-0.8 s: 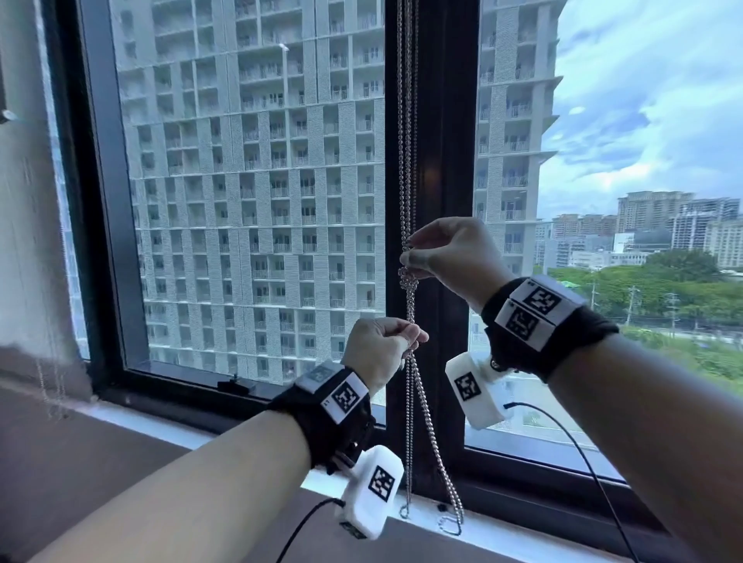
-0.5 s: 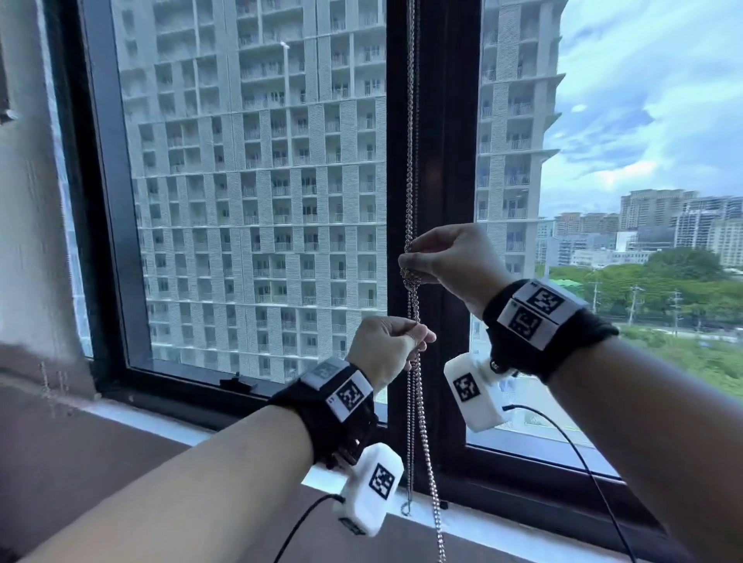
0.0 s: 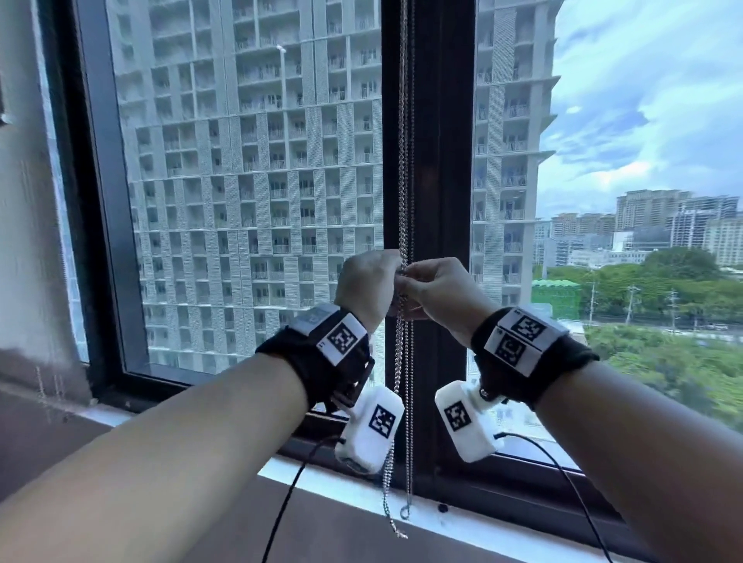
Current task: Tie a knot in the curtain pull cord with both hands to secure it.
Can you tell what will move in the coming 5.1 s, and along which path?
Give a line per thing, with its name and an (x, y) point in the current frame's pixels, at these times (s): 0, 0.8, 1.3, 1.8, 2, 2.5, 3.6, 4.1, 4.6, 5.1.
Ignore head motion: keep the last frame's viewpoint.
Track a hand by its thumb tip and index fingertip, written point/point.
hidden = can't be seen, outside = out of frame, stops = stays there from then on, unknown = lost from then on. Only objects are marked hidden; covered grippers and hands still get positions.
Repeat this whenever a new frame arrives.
metal beaded curtain pull cord: (402, 284) (382, 284) (400, 270) (399, 270) (401, 263) (405, 272) (407, 271) (425, 255) (420, 273) (414, 268)
left hand: (399, 253)/(402, 282) (378, 248)/(388, 258) (396, 259)/(401, 273) (397, 250)/(389, 261) (395, 237)/(395, 260) (389, 257)/(393, 269) (381, 266)/(393, 261) (397, 341)/(386, 355) (417, 273)/(407, 270) (411, 266)/(409, 281)
right hand: (391, 277)/(388, 288) (401, 257)/(414, 269) (377, 215)/(384, 242) (382, 233)/(389, 250) (388, 234)/(392, 248) (392, 232)/(397, 245) (383, 254)/(396, 251) (426, 254)/(422, 262) (420, 259)/(413, 266) (409, 265)/(412, 261)

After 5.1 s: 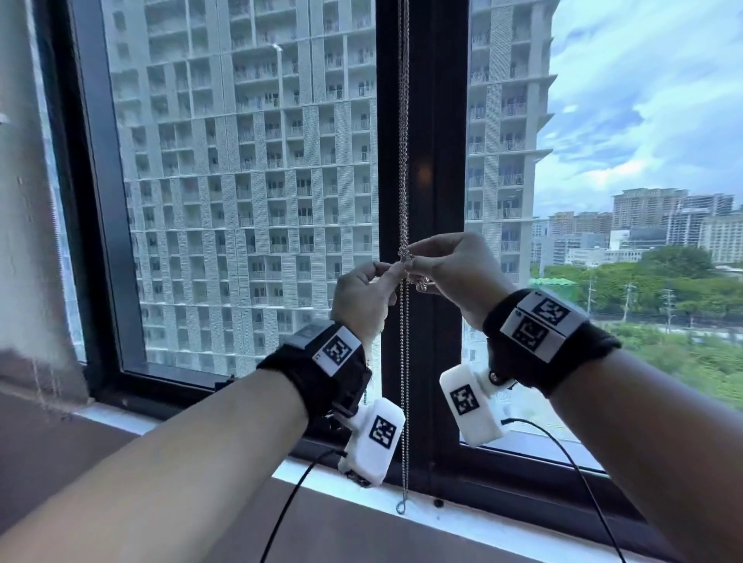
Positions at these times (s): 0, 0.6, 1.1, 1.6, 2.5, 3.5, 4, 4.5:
metal beaded curtain pull cord: (407, 266) (408, 285) (409, 288) (401, 296) (390, 262) (407, 255) (410, 259) (399, 245)
left hand: (404, 263)/(402, 278) (405, 300)/(411, 309) (412, 317)/(420, 328) (392, 274)/(383, 315) (379, 243)/(398, 246) unknown
right hand: (402, 262)/(405, 258) (404, 269)/(411, 266) (414, 264)/(406, 279) (397, 286)/(393, 313) (411, 231)/(409, 243) (399, 228)/(399, 235) (402, 226)/(396, 234) (392, 257)/(397, 247)

